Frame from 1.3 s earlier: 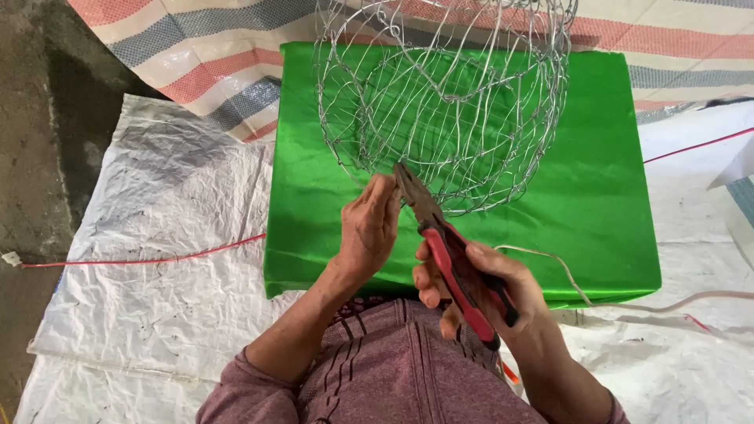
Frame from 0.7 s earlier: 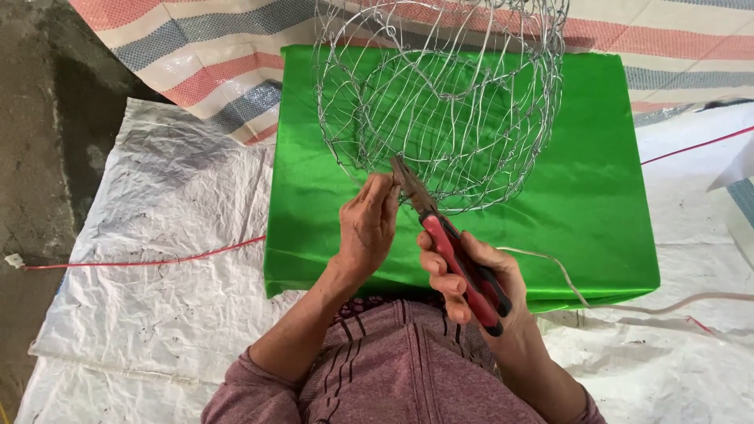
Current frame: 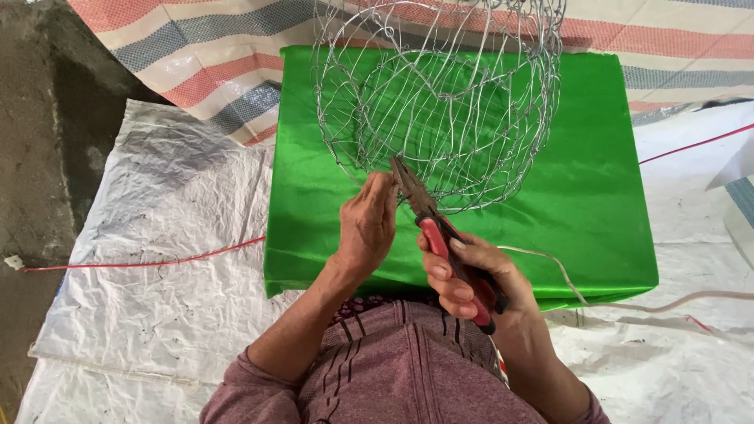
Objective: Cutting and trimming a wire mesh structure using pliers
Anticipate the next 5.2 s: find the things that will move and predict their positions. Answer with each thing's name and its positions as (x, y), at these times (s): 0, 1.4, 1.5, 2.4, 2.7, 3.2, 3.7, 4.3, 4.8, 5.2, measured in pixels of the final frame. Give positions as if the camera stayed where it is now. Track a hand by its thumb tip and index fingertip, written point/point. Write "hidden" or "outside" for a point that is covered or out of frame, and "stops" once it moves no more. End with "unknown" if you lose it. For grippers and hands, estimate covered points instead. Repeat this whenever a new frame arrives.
red and black pliers: (439, 236) (489, 239) (487, 242) (479, 215) (478, 208) (476, 206) (475, 206) (461, 243) (430, 250) (444, 252)
left hand: (395, 182)/(397, 192) (393, 180)/(403, 171) (390, 183)/(396, 166) (428, 181)/(436, 172) (424, 177)/(431, 183) (422, 177)/(426, 189) (422, 176)/(425, 185) (379, 197)/(380, 173) (384, 195)/(395, 178) (358, 186)/(363, 168)
right hand: (454, 241)/(434, 244) (484, 266)/(482, 255) (478, 267)/(472, 261) (476, 247)/(486, 239) (479, 236)/(496, 222) (481, 225)/(483, 207) (483, 230)/(488, 212) (450, 272)/(443, 270) (427, 254)/(423, 246) (443, 267)/(437, 258)

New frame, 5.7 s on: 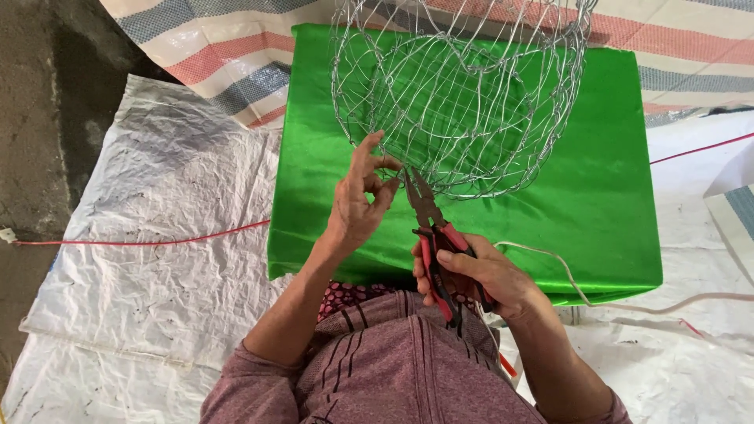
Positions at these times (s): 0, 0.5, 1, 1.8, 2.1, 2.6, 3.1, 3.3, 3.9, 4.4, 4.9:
red and black pliers: (438, 240) (434, 231) (434, 229) (449, 221) (452, 215) (446, 214) (468, 214) (483, 191) (491, 150) (498, 142) (492, 132)
left hand: (391, 181)/(376, 132) (394, 183)/(376, 132) (391, 181)/(376, 132) (412, 164)/(418, 156) (414, 164)/(418, 162) (407, 163)/(412, 172) (411, 166)/(414, 144) (420, 151)/(427, 129) (432, 118)/(448, 123) (431, 115)/(442, 130) (429, 114)/(438, 130)
right hand: (435, 248)/(424, 247) (432, 242)/(421, 244) (439, 236)/(425, 241) (465, 221)/(434, 229) (471, 212)/(437, 220) (452, 222)/(435, 228) (473, 245)/(442, 232) (469, 213)/(461, 215) (486, 177)/(486, 176) (497, 170)/(502, 168) (499, 167)/(507, 164)

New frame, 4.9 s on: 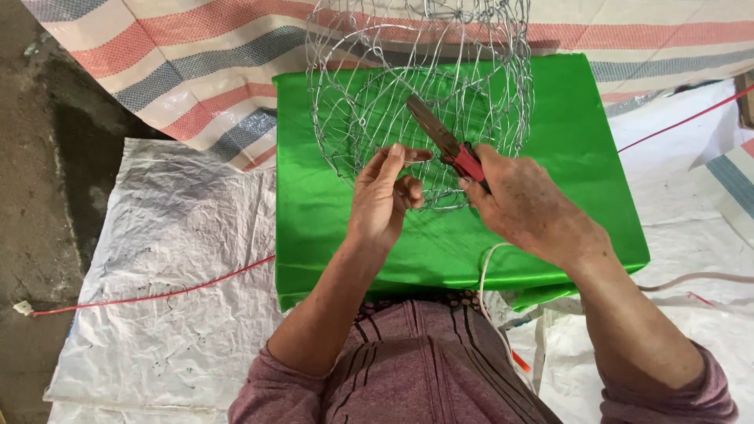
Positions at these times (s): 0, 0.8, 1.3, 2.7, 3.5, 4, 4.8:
red and black pliers: (455, 153) (441, 132) (439, 126) (465, 208) (466, 251) (462, 253) (447, 243)
left hand: (396, 145)/(408, 158) (389, 142)/(399, 155) (393, 141)/(401, 156) (398, 162)/(409, 153) (413, 181)/(401, 147) (427, 118)/(436, 114) (436, 135)/(428, 134)
right hand: (466, 184)/(474, 179) (489, 165)/(477, 166) (499, 166)/(484, 150) (470, 241)/(475, 223) (464, 276)/(445, 256) (467, 270)/(437, 257) (445, 259)/(421, 251)

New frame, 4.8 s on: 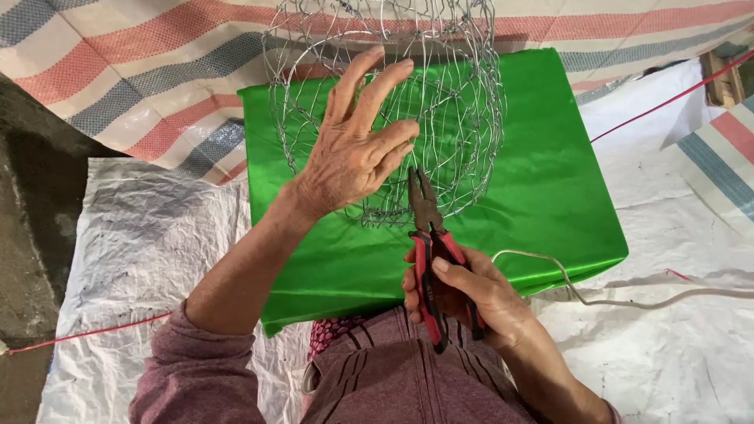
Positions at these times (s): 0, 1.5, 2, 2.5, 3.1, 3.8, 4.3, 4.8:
red and black pliers: (435, 247) (447, 252) (461, 232) (456, 238) (458, 250) (483, 235) (476, 231) (468, 224)
left hand: (415, 138)/(408, 138) (425, 115)/(408, 122) (418, 116)/(432, 95) (426, 129)/(436, 113) (426, 130)/(443, 103) (415, 131)/(431, 116) (410, 134)/(431, 115) (417, 134)/(430, 118)
right hand: (434, 265)/(410, 257) (441, 273)/(423, 255) (461, 246)/(437, 233) (461, 247)/(433, 241) (455, 274)/(436, 263) (484, 251)/(459, 240) (476, 250)/(450, 235) (465, 242)/(444, 229)

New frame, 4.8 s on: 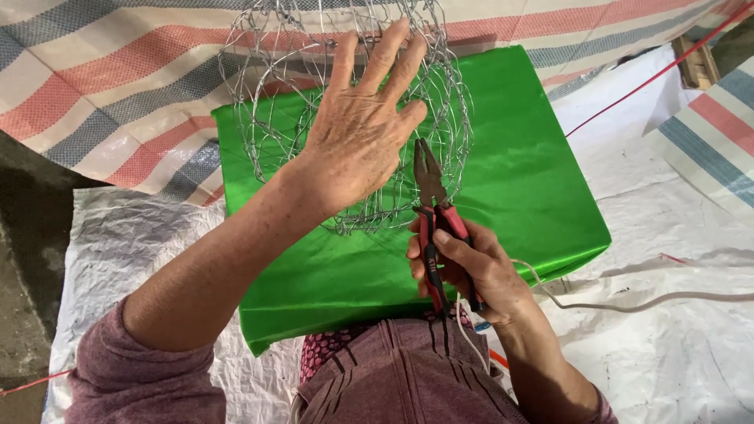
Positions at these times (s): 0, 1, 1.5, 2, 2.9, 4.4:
red and black pliers: (438, 220) (466, 201) (469, 196) (464, 195) (467, 186) (472, 238)
left hand: (381, 136)/(392, 119) (420, 83)/(423, 70) (443, 89)/(429, 85) (428, 100)/(434, 91) (425, 97)/(434, 84) (451, 60)/(445, 60)
right hand: (437, 239)/(417, 227) (466, 213)/(440, 198) (477, 203)/(445, 196) (470, 202)/(439, 195) (472, 189)/(443, 185) (470, 259)/(446, 237)

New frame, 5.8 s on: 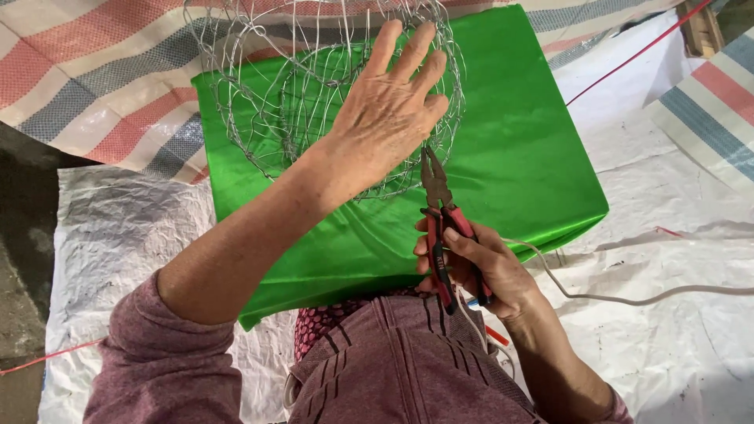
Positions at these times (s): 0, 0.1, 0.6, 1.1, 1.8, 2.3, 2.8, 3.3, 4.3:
red and black pliers: (445, 221) (444, 221) (433, 218) (430, 212) (428, 214) (428, 213) (428, 214) (430, 215) (437, 214)
left hand: (404, 110)/(409, 106) (410, 110)/(409, 105) (417, 105)/(411, 105) (415, 103)/(417, 100) (419, 103)/(420, 99) stops
right hand: (447, 236)/(423, 224) (446, 238)/(422, 224) (433, 234)/(412, 219) (431, 227)/(410, 213) (426, 233)/(409, 212) (426, 233)/(410, 210) (428, 232)/(408, 212) (426, 230)/(413, 217) (441, 231)/(419, 207)

